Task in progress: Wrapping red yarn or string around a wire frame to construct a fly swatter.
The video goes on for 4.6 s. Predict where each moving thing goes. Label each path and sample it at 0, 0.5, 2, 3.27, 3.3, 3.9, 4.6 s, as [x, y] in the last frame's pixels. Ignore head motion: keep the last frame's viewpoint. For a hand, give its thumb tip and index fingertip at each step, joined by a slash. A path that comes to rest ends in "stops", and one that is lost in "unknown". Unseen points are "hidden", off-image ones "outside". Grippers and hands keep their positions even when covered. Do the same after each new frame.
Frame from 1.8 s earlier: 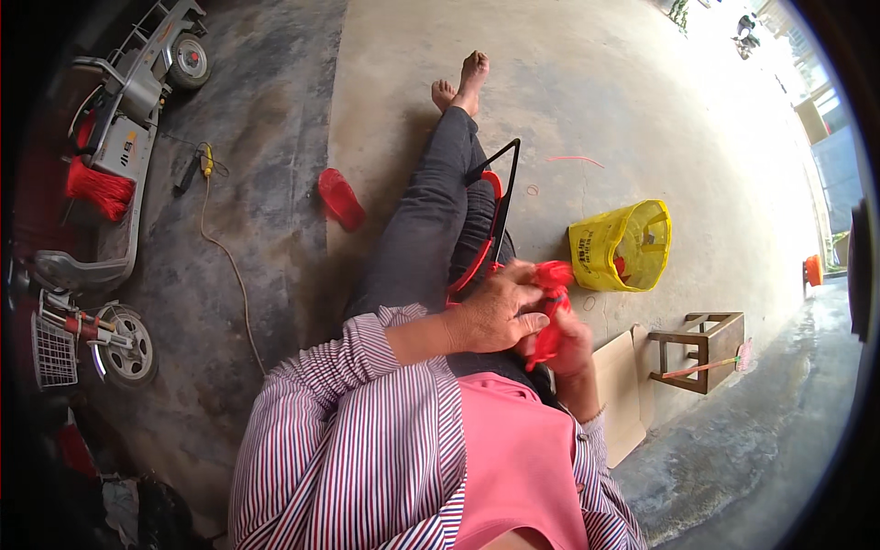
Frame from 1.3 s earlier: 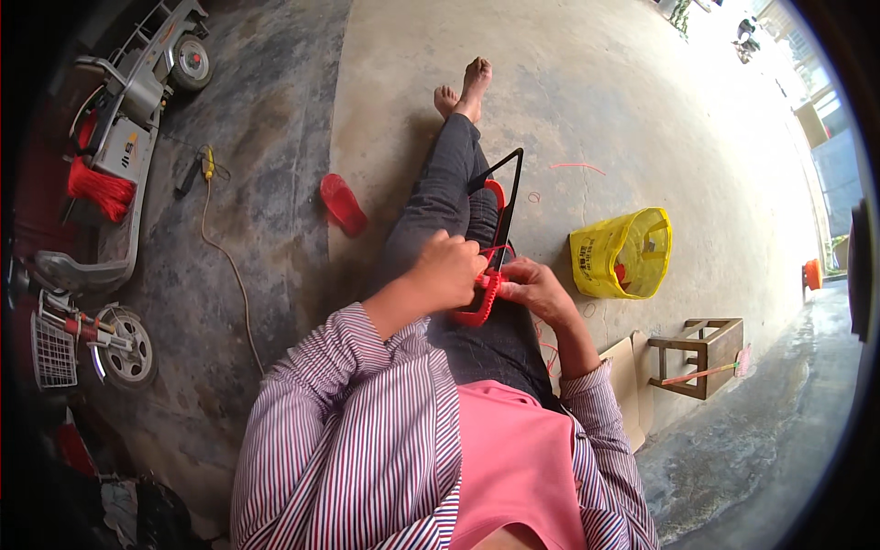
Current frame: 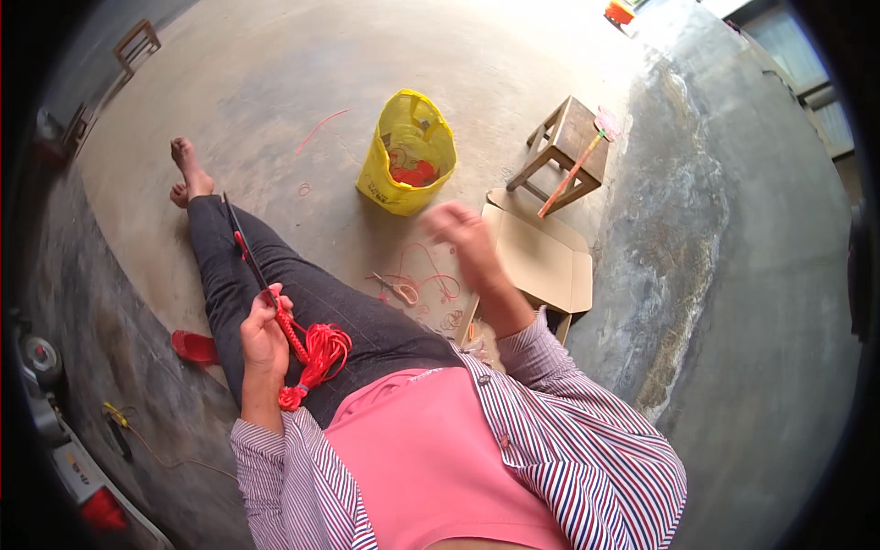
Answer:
black frame partly wrapped in red cord: [261, 282] [268, 266] stops
pink fly swatter with orange handle: [577, 165] [582, 159] hidden hidden hidden hidden outside
left hand: [270, 311]/[279, 288] [287, 302]/[290, 281] [307, 287]/[311, 273] [309, 288]/[313, 277] [309, 288]/[313, 277] [305, 288]/[310, 275] [306, 288]/[307, 282]
right hand: [433, 216]/[428, 220] [561, 173]/[552, 174] outside unknown

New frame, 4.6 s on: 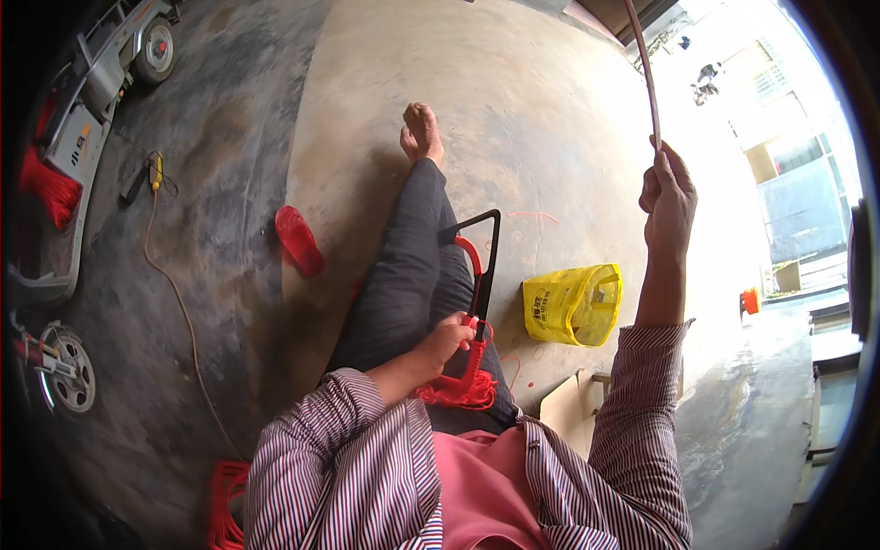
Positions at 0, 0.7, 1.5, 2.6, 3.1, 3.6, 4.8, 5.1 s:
black frame partly wrapped in red cord: [480, 296] [464, 303] [460, 297] [455, 301] [453, 303] [446, 307] [466, 293] [465, 284]
pink fly swatter with orange handle: [646, 69] [611, 148] [533, 225] [482, 256] [479, 258] [484, 250] [711, 189] [706, 187]
left hand: [479, 332]/[479, 328] [452, 354]/[466, 342] [454, 349]/[465, 346] [449, 343]/[458, 340] [444, 338]/[454, 336] [443, 335]/[451, 336] [457, 320]/[460, 330] [458, 311]/[460, 322]
right hand: [662, 156]/[653, 143] [607, 238]/[599, 230] [528, 286]/[518, 289] [483, 329]/[474, 333] [474, 333]/[469, 335] [475, 328]/[470, 333] [692, 204]/[690, 199] [682, 205]/[680, 199]

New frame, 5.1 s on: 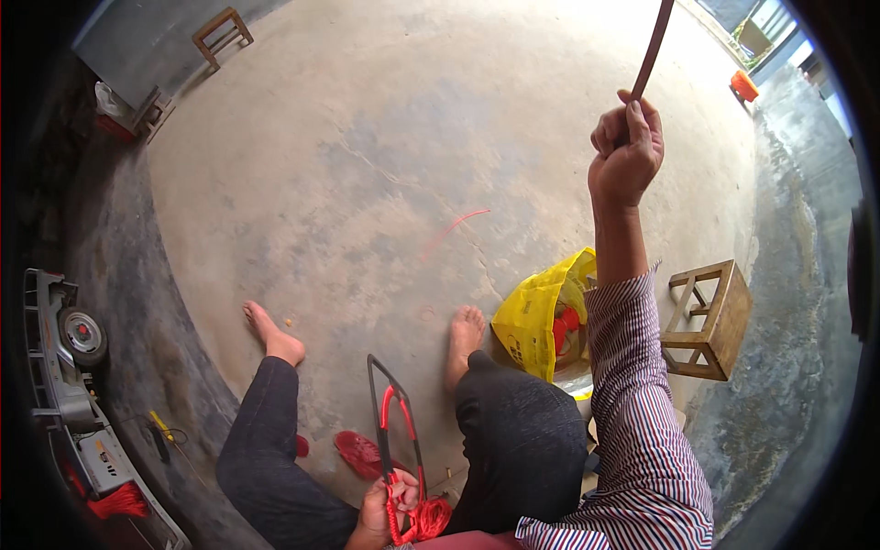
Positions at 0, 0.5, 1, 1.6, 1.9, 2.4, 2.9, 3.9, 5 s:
black frame partly wrapped in red cord: [395, 440] [396, 450] [387, 431] [385, 413] [380, 401] [371, 396] [383, 432] [351, 521] [261, 474]
pink fly swatter with orange handle: [656, 41] [663, 45] [615, 20] [712, 48] [680, 48] [593, 88] [586, 138] [469, 335] [460, 342]
left hand: [398, 484]/[411, 483] [402, 494]/[415, 492] [399, 482]/[411, 481] [388, 467]/[404, 466] [379, 458]/[398, 460] [361, 446]/[387, 453] [379, 485]/[401, 483] [378, 544]/[382, 536] [438, 311]/[439, 293]
right hand: [635, 105]/[623, 94] [640, 141]/[634, 114] [602, 59]/[589, 45] [675, 99]/[666, 80] [654, 77]/[649, 70] [604, 153]/[599, 147] [605, 276]/[595, 276] [483, 425]/[483, 418] [570, 391]/[568, 392]

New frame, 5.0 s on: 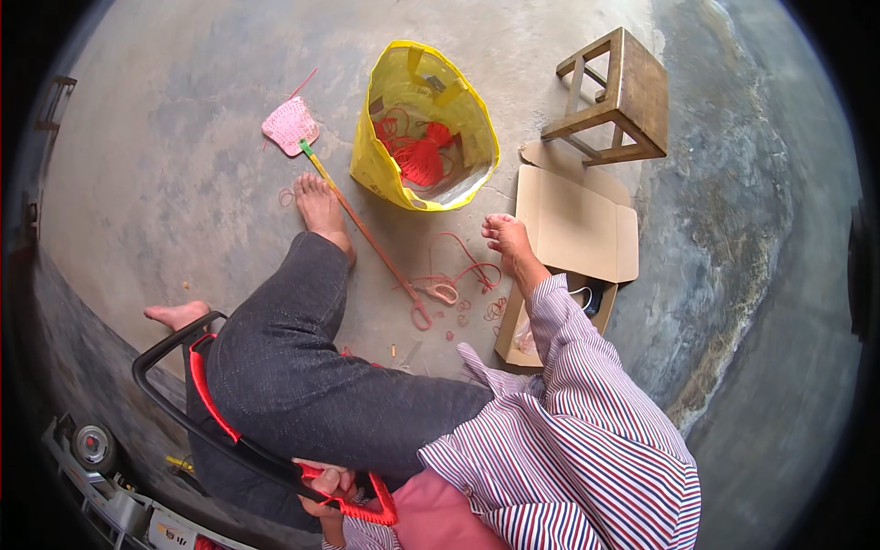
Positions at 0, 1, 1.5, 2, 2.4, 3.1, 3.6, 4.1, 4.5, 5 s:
black frame partly wrapped in red cord: [241, 443] [198, 435] [189, 413] [183, 398] [185, 397] [182, 404] [178, 408] [177, 390] [179, 382] [259, 417]
left hand: [319, 192]/[313, 174] [315, 192]/[307, 181] [334, 183]/[324, 178] [336, 185]/[326, 179] [341, 186]/[331, 178] [333, 187]/[325, 181] [331, 190]/[322, 185] [334, 189]/[325, 183] [334, 187]/[329, 179] [314, 380]/[323, 380]
right hand: [489, 218]/[487, 220] [532, 175]/[534, 175] [538, 171]/[537, 173] [533, 158]/[536, 161] [534, 157]/[539, 163] [530, 159]/[534, 161] [528, 158]/[535, 160] [524, 169]/[530, 167] [481, 234]/[483, 232] [446, 255]/[446, 253]

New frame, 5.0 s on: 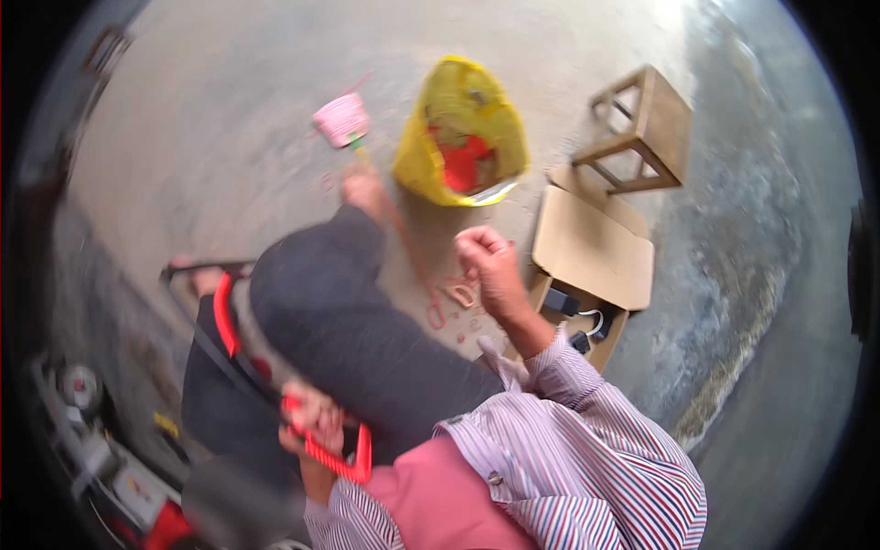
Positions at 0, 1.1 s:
black frame partly wrapped in red cord: [261, 378] outside
left hand: [320, 350]/[329, 352] outside
right hand: [459, 245]/[459, 244] [355, 422]/[331, 402]

